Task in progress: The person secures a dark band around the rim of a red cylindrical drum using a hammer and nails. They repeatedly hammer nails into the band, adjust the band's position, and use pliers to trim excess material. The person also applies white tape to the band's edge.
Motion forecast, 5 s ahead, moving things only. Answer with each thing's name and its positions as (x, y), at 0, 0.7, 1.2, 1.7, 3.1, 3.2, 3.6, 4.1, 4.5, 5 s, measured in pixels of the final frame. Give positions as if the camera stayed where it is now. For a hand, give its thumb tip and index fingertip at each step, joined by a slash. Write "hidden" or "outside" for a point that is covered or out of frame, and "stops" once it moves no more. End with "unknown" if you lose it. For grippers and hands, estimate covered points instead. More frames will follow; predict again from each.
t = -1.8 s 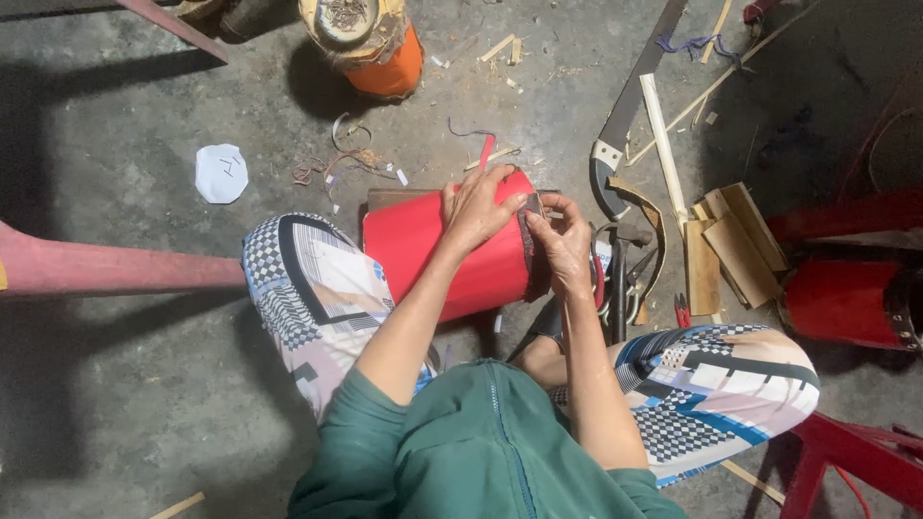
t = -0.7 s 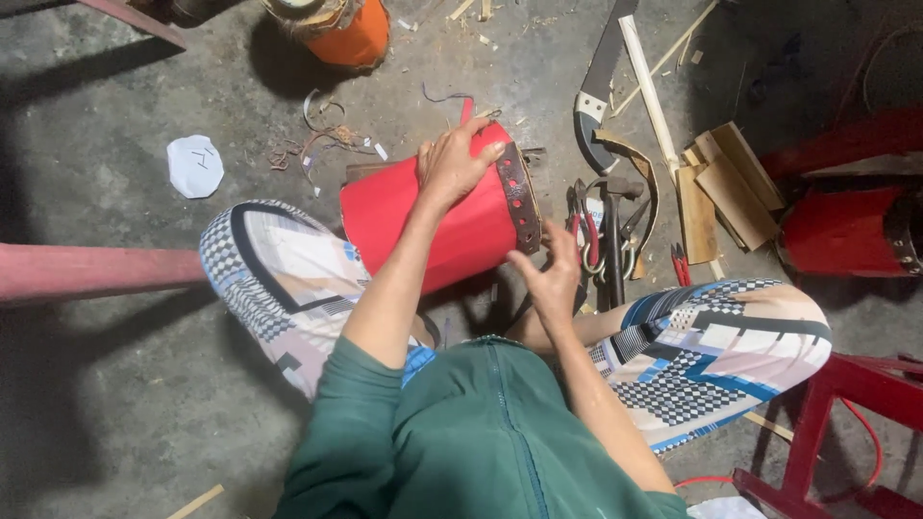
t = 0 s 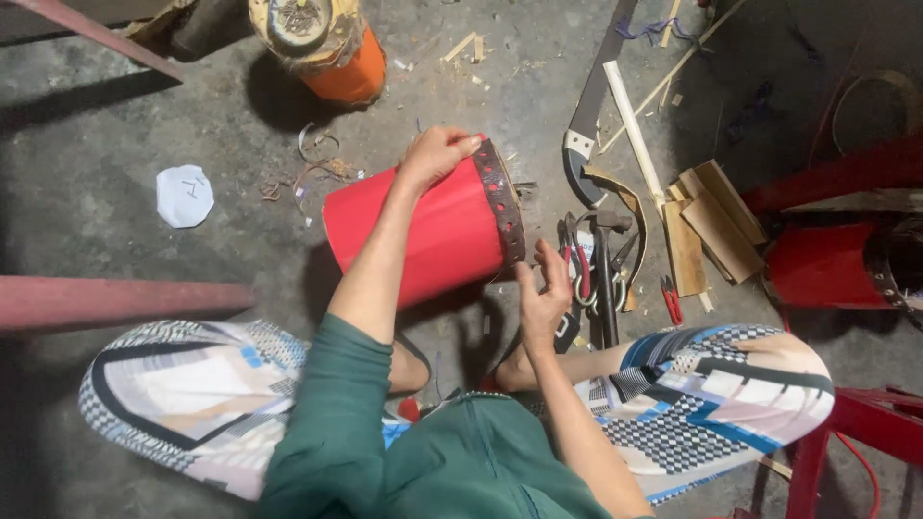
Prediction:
red cylindrical drum: (423, 225) (427, 231) (416, 216) (408, 207) (413, 199) (415, 199) (408, 197) stops
dark perforated band: (502, 203) (505, 204) (497, 193) (489, 183) (490, 183) (492, 183) (487, 176) (480, 170) (487, 168) (489, 170)
left hand: (481, 142)/(473, 141) (481, 146)/(475, 143) (471, 136)/(469, 143) (465, 119)/(433, 124) (471, 115)/(463, 126) (471, 116)/(449, 129) (469, 110)/(462, 125) (462, 102)/(454, 127) (464, 102)/(455, 124) (469, 108)/(452, 124)
right hand: (517, 261)/(541, 241) (501, 263)/(525, 246) (538, 260)/(558, 242) (493, 254)/(519, 233) (505, 254)/(519, 223) (506, 255)/(518, 224) (536, 249)/(539, 239) (523, 235)/(528, 220) (500, 233)/(524, 207) (505, 242)/(519, 215)

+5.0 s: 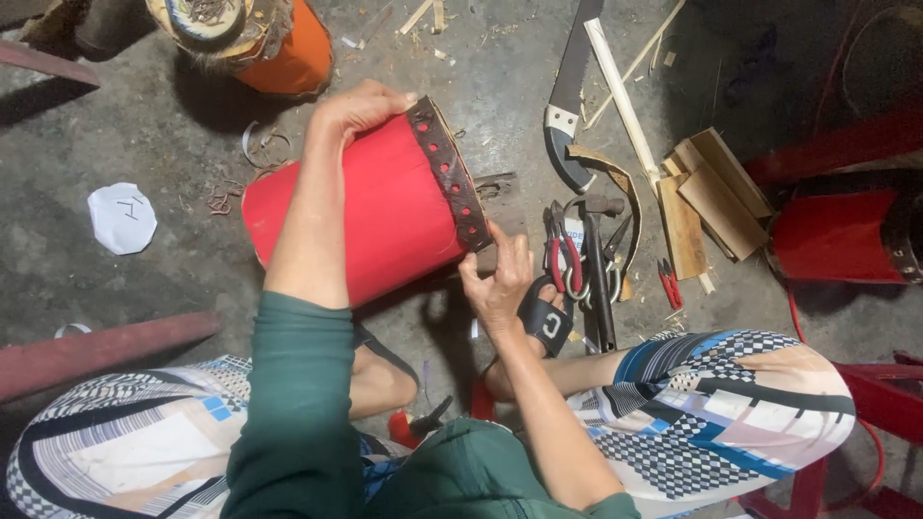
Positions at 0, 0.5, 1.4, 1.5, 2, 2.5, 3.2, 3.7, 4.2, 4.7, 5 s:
red cylindrical drum: (365, 203) (383, 244) (394, 291) stops
dark perforated band: (451, 173) (474, 215) (490, 280) (493, 286) (493, 288) (493, 289) (493, 287) (484, 278) (483, 275) (489, 282) (490, 281)
left hand: (421, 99)/(405, 119) (449, 145)/(442, 144) (476, 233)/(461, 195) (480, 239)/(462, 201) (481, 246)/(457, 193) (483, 251)/(457, 203) (483, 244)/(465, 207) (473, 241)/(469, 204) (482, 262)/(475, 235) (484, 263)/(478, 236) (483, 261)/(479, 247)
right hand: (477, 255)/(490, 225) (534, 259)/(539, 231) (535, 276)/(528, 274) (533, 276)/(528, 272) (556, 254)/(558, 245) (549, 247)/(543, 234) (515, 254)/(527, 248) (489, 263)/(494, 266) (482, 267)/(489, 270) (512, 245)/(517, 244) (513, 246)/(519, 246)

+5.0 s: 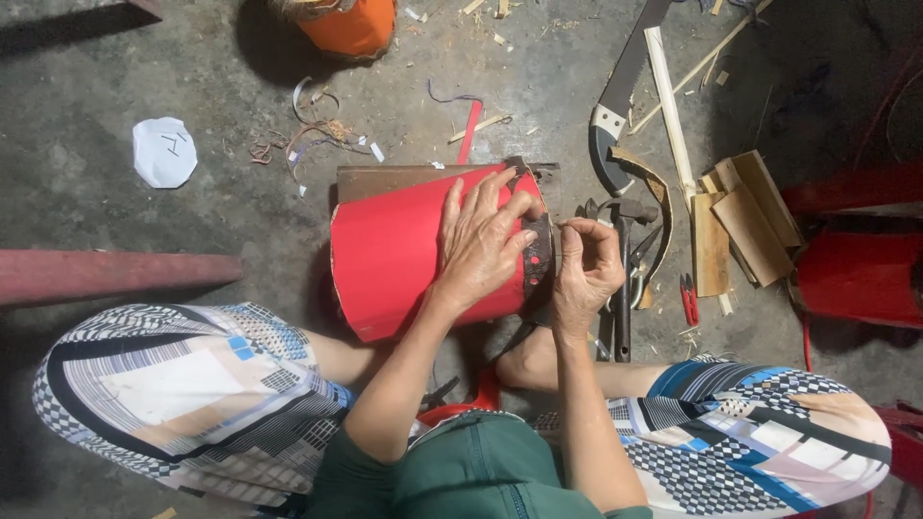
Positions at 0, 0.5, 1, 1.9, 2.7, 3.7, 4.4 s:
left hand: (534, 235)/(534, 220) (535, 229)/(538, 215) (536, 227)/(525, 174) (538, 223)/(521, 169) (533, 220)/(519, 171) stops
right hand: (567, 224)/(572, 225) (562, 225)/(568, 227) (575, 229)/(579, 229) (574, 229)/(586, 224) (589, 234)/(601, 231) (541, 199)/(541, 204) (534, 200)/(534, 203)

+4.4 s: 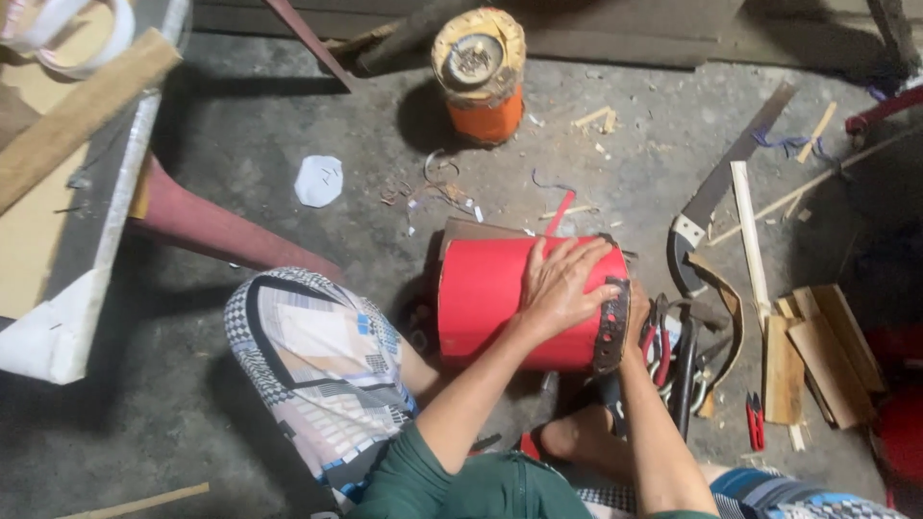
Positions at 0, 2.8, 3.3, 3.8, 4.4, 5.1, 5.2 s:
red cylindrical drum: (534, 304) (530, 281) (530, 289) (535, 282) (542, 279) stops
dark perforated band: (611, 324) hidden (615, 315) (617, 303) stops
white tape roll: (20, 17) hidden (418, 66) (710, 273) (694, 272) (630, 225) (620, 231)
left hand: (618, 288)/(610, 246) (611, 278)/(608, 271) (617, 266)/(605, 230) (620, 271)/(626, 249) (620, 274)/(622, 253) (617, 275)/(653, 233) (615, 276)/(649, 232)

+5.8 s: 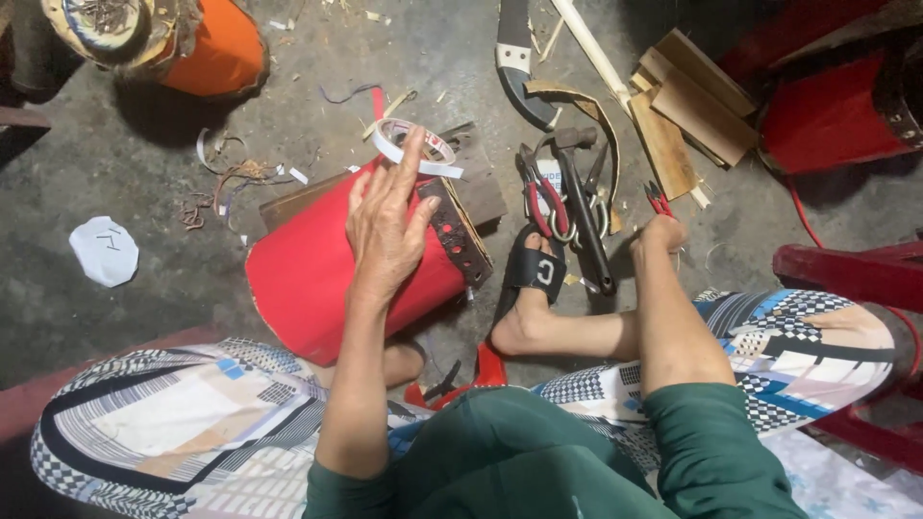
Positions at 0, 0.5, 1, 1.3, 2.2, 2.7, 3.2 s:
red cylindrical drum: (366, 262) (364, 255) (359, 265) (355, 263) (350, 269) stops
white tape roll: (414, 147) (412, 144) (409, 149) (407, 148) (391, 138) (380, 137) (380, 139)
large metal scissors: (594, 195) (594, 195) (591, 188) (608, 169) (465, 228) (426, 229) (383, 220)
curved tan leather strip: (609, 130) (609, 130) (615, 108) (691, 71) (612, 129) stops
left hand: (436, 198)/(419, 127) (438, 201)/(419, 131) (435, 202)/(412, 134) (433, 203)/(406, 134) (432, 207)/(392, 155) stops
right hand: (656, 185)/(651, 187) (597, 202)/(618, 202) (588, 194)/(596, 197) (611, 163)/(636, 159) (478, 267)/(509, 184) (460, 254)/(485, 170) (439, 230)/(460, 175)

